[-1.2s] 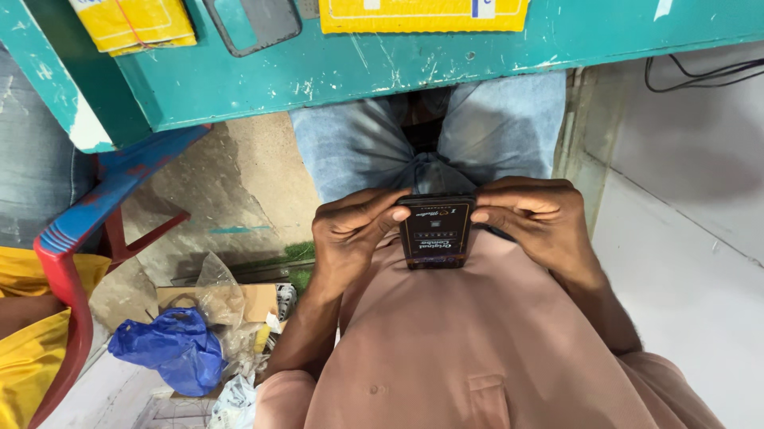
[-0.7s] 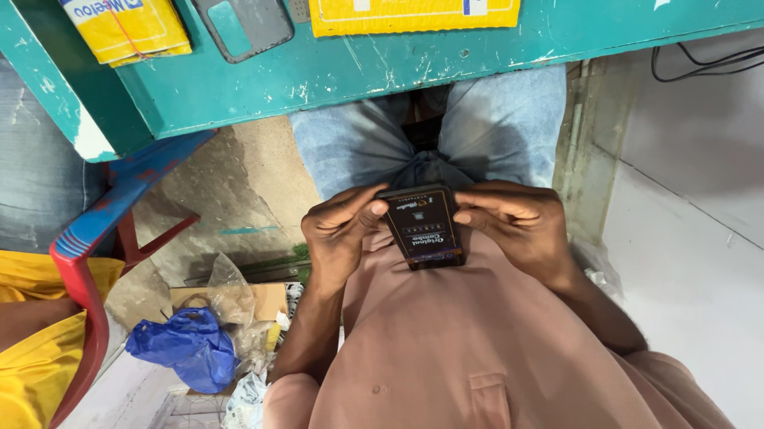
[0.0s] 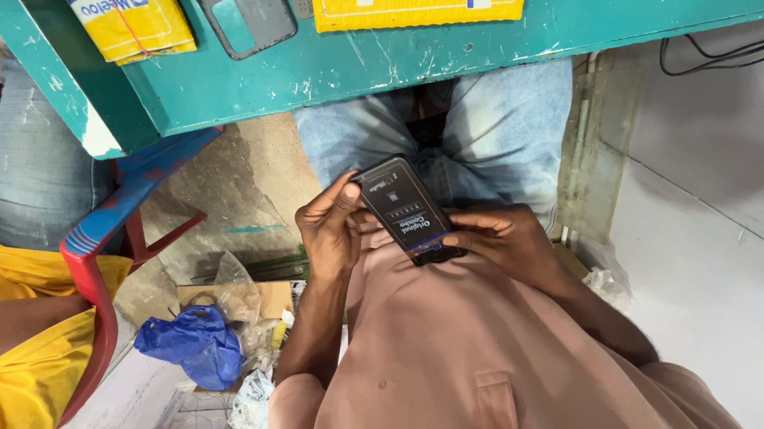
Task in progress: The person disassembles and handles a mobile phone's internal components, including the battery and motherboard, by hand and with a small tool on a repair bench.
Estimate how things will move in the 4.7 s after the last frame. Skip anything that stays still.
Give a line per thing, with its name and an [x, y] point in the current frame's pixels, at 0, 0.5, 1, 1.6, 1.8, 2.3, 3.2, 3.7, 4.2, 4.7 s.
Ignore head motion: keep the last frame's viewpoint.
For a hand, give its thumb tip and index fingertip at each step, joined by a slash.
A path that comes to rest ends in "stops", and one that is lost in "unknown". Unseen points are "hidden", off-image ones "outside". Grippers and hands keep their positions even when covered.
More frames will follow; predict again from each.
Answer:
black smartphone with printed screen film: [406, 211] [445, 188] [454, 228] [459, 232] [458, 231] [459, 223] [454, 219] [451, 220] [454, 216] [461, 219]
left hand: [351, 191]/[356, 173] [378, 214]/[376, 199] [384, 239]/[396, 225] [410, 253]/[404, 233] [414, 249]/[408, 229] [414, 238]/[408, 221] [424, 232]/[420, 215] [434, 234]/[434, 219] [439, 226]/[441, 217] [433, 227]/[439, 218]
right hand: [452, 238]/[446, 217] [503, 164]/[491, 153] [498, 228]/[490, 205] [510, 222]/[506, 206] [509, 224]/[506, 206] [517, 212]/[504, 203] [489, 220]/[490, 210] [473, 228]/[476, 213] [470, 222]/[476, 212] [481, 232]/[486, 207]

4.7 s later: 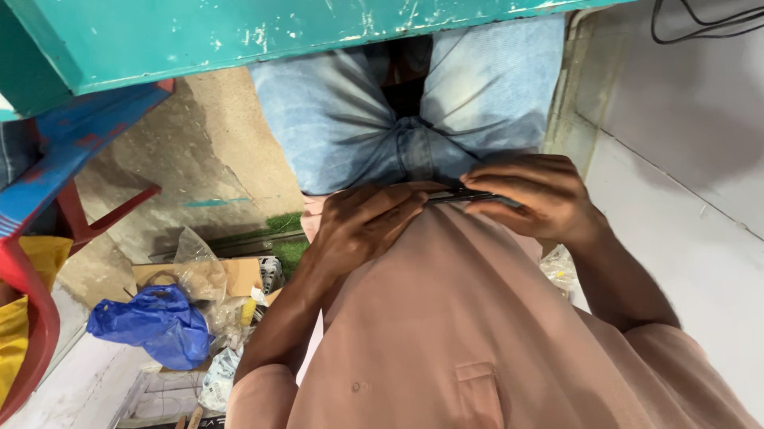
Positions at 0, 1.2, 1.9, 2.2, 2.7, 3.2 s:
left hand: [416, 206]/[422, 196] [394, 192]/[394, 177] [390, 203]/[393, 174] [398, 202]/[406, 176] [405, 197]/[415, 173] [417, 207]/[424, 184]
right hand: [467, 210]/[473, 183] [492, 198]/[495, 173] [473, 171]/[474, 150] [472, 177]/[476, 156] [485, 171]/[484, 154] [480, 179]/[483, 162]

